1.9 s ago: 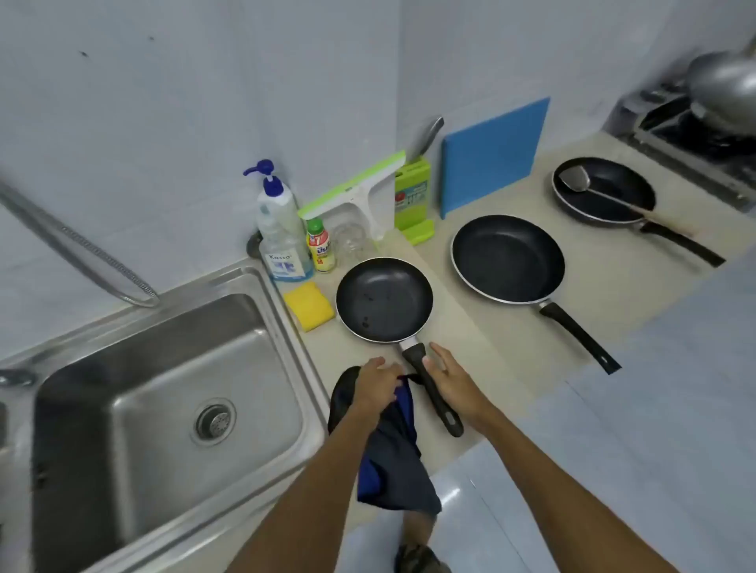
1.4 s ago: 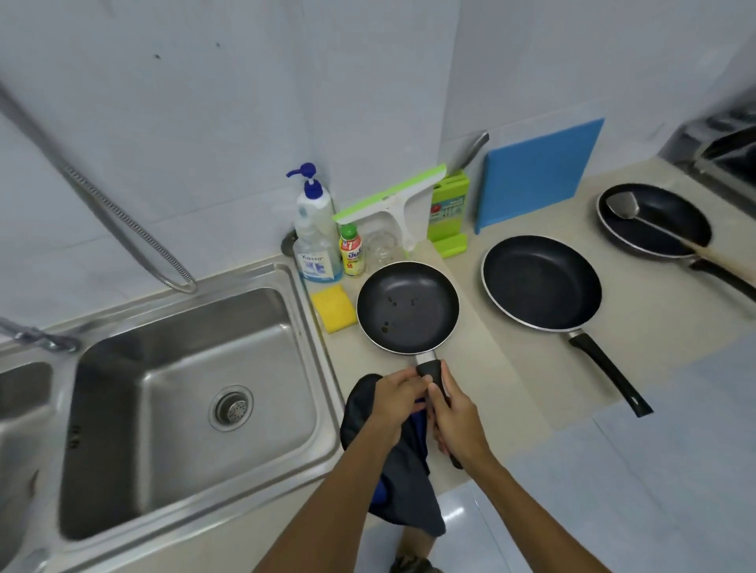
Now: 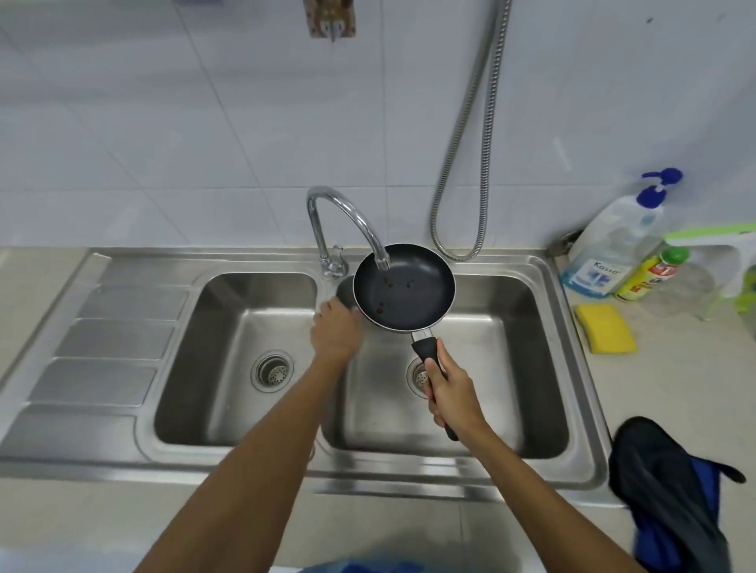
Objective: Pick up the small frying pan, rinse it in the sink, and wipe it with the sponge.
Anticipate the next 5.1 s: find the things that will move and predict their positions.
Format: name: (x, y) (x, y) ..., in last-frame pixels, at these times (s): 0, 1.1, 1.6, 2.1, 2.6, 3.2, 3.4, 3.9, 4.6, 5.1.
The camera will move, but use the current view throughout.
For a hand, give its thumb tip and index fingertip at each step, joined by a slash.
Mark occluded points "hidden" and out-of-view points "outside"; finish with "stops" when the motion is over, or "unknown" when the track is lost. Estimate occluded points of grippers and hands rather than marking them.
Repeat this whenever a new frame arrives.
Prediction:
small black frying pan: (404, 287) (397, 305) (405, 307) (419, 306) (424, 322) (442, 320) (436, 315) (447, 322) (430, 314) (431, 307)
yellow sponge: (606, 328) (606, 328) (606, 328) (606, 328) (606, 328) (606, 328) (606, 328) (594, 316) (438, 331) (435, 325)
left hand: (354, 311)/(337, 310) (323, 302)/(330, 267) (339, 309)/(322, 275) (343, 286)/(331, 244) (442, 363)/(454, 386) (495, 367)/(498, 382) (475, 372)/(479, 376) (452, 389)/(436, 391) (428, 383)/(415, 405) (421, 378)/(405, 397)
right hand: (432, 358)/(432, 331) (427, 371)/(433, 348) (434, 375)/(439, 351) (445, 376)/(451, 351) (450, 399)/(463, 359) (483, 415)/(488, 379) (501, 372)/(498, 370) (588, 334)/(599, 319) (447, 350)/(441, 333) (443, 342)/(428, 326)

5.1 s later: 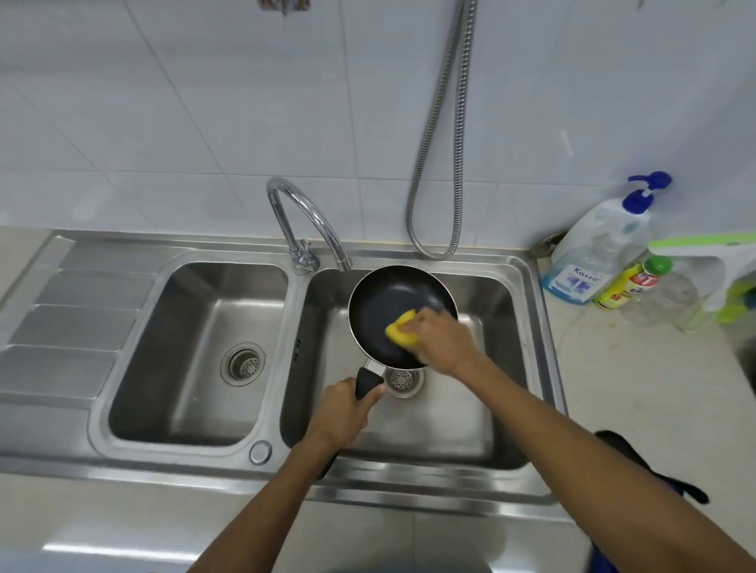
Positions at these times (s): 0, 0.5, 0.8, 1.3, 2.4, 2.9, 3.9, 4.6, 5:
small black frying pan: (397, 311) (407, 308) (405, 318) (437, 321) (441, 324) (439, 315) (416, 330) (389, 312) (378, 315)
yellow sponge: (403, 328) (392, 345) (411, 293) (399, 298) (400, 313) (561, 313) (573, 330) stops
left hand: (382, 385)/(365, 403) (380, 377)/(362, 391) (387, 382)/(367, 400) (402, 387)/(385, 407) (418, 389)/(404, 407) (429, 383)/(418, 406) (421, 398)/(409, 420) (373, 368)/(387, 389) (337, 331)/(332, 349)
right hand: (410, 346)/(396, 328) (409, 349)/(396, 338) (427, 315)/(416, 292) (415, 308)/(413, 298) (409, 328)/(401, 312) (561, 326)/(574, 310) (495, 345)/(519, 322) (380, 384)/(371, 397) (405, 384)/(392, 394)

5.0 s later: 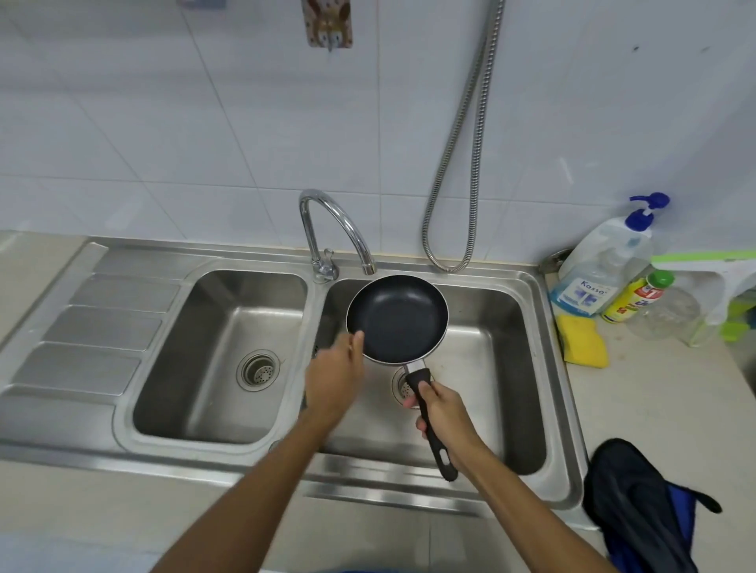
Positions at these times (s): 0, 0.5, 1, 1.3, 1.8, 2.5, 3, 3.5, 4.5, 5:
small black frying pan: (397, 319) (400, 314) (394, 310) (394, 313) (406, 314) (419, 321) (415, 323) (394, 307) (418, 334) (439, 324)
chrome faucet lever: (326, 265) (330, 260) (327, 278) (329, 282) (328, 284) (328, 284) (329, 284) (327, 285) (330, 269) (326, 266)
left hand: (360, 331)/(354, 350) (335, 267)/(329, 241) (321, 320)/(315, 288) (325, 327)/(318, 298) (325, 333)/(319, 304) (326, 330)/(320, 302) (332, 323)/(323, 306) (330, 309)/(321, 306) (328, 258)/(326, 253) (388, 355)/(386, 356)
right hand: (423, 385)/(410, 395) (428, 380)/(437, 352) (420, 375)/(426, 352) (419, 376)/(421, 354) (435, 379)/(435, 353) (449, 384)/(449, 356) (447, 387)/(449, 359) (417, 376)/(423, 348) (469, 409)/(447, 365) (456, 394)/(465, 368)

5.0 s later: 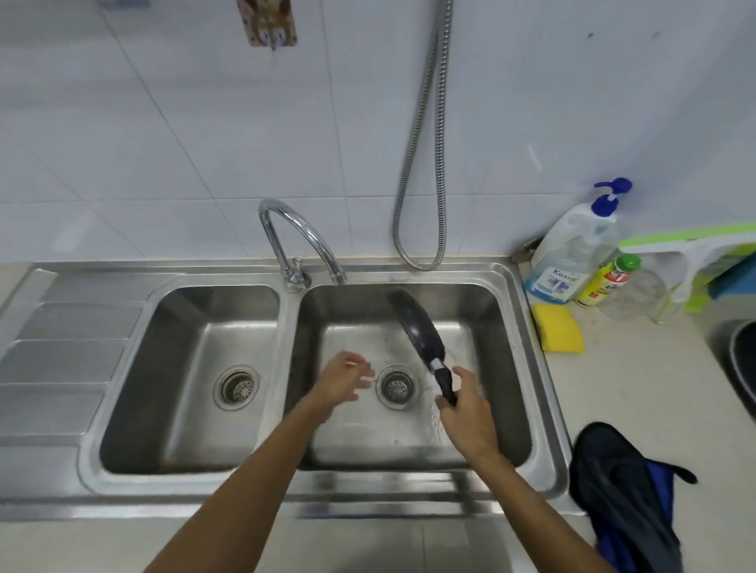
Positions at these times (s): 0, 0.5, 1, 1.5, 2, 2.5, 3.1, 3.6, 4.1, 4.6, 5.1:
small black frying pan: (417, 326) (415, 329) (447, 347) (473, 335) (425, 320) (409, 318) (448, 356) (458, 362) (463, 303) (483, 316) (477, 310)
dark grey and blue cloth: (626, 499) (626, 499) (615, 500) (560, 448) (444, 338) (435, 378) (478, 339) (503, 349) (448, 374) (489, 311) (478, 316)
left hand: (367, 363)/(365, 364) (452, 368)/(462, 395) (479, 393)/(473, 421) (487, 413)/(474, 428) (436, 402)/(421, 427) (380, 385)/(369, 391) (373, 418)/(375, 405) (367, 423)/(374, 403) (432, 389)/(428, 396) (474, 398)/(452, 411) (468, 390)/(450, 402)
right hand: (439, 397)/(447, 369) (463, 385)/(456, 397) (608, 521)/(632, 475) (585, 435)/(581, 399) (453, 326)/(436, 297) (438, 348)/(429, 326) (464, 303)/(468, 312) (475, 314)/(475, 316) (432, 342)/(430, 343) (435, 307)/(433, 303) (474, 321)/(468, 310)

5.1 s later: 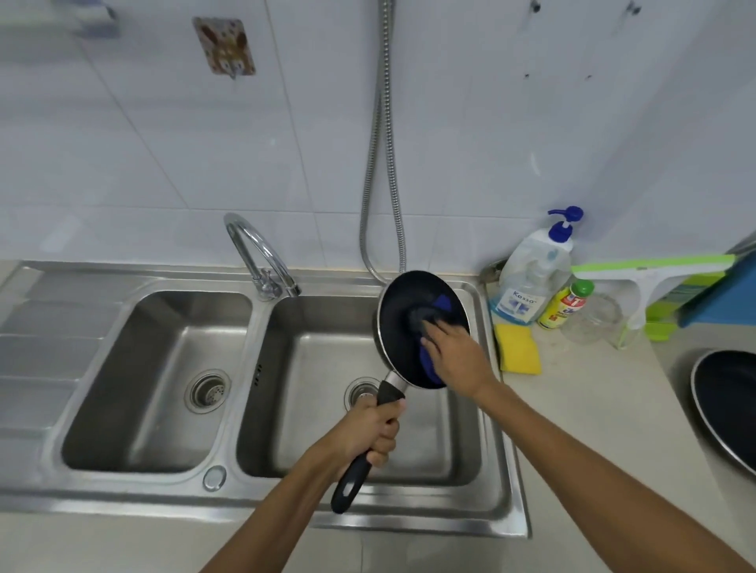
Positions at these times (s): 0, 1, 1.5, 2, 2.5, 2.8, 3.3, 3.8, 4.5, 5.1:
small black frying pan: (421, 327) (385, 333) (384, 331) (382, 325) (544, 368) (616, 399) (623, 408) (618, 407) stops
dark grey and blue cloth: (432, 333) (533, 486) (523, 514) stops
left hand: (407, 404)/(386, 415) (393, 418)/(375, 431) (404, 425)/(414, 435) (418, 423)/(439, 430) (611, 480)/(620, 512) (693, 513)/(657, 504) (687, 509)/(644, 490) (676, 506)/(643, 485) (673, 504)/(623, 469) (665, 502)/(622, 470)
right hand: (425, 337)/(423, 327) (539, 454)/(533, 456) (444, 461)/(451, 435) (401, 468)/(416, 427) (608, 541)/(609, 491) (681, 570)/(680, 526) (687, 562)/(689, 522) (677, 560)/(676, 521) (676, 562)/(675, 522) (691, 566)/(673, 522)

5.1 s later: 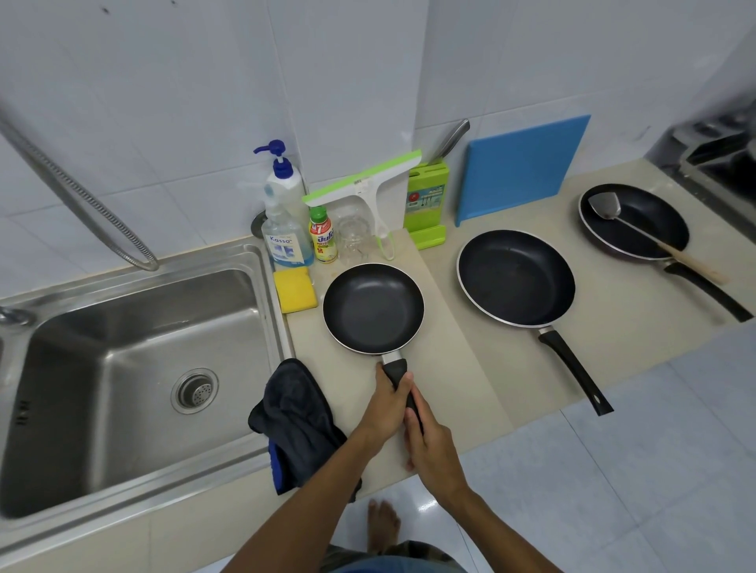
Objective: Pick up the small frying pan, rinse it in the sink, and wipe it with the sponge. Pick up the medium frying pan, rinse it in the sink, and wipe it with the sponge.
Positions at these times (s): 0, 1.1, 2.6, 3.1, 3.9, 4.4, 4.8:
medium black frying pan: (516, 278) (516, 278) (534, 271) (523, 246) (94, 370) (90, 349) (90, 348)
left hand: (410, 370)/(391, 359) (424, 382)/(404, 371) (581, 332)/(573, 338) (576, 341)/(564, 342) (156, 465)/(160, 468) (131, 417)/(139, 420) (40, 425)/(46, 445)
right hand: (406, 411)/(410, 383) (439, 401)/(447, 376) (595, 362)/(590, 341) (588, 398)/(593, 360) (162, 497)/(156, 453) (115, 427)/(104, 414) (128, 427)/(108, 396)

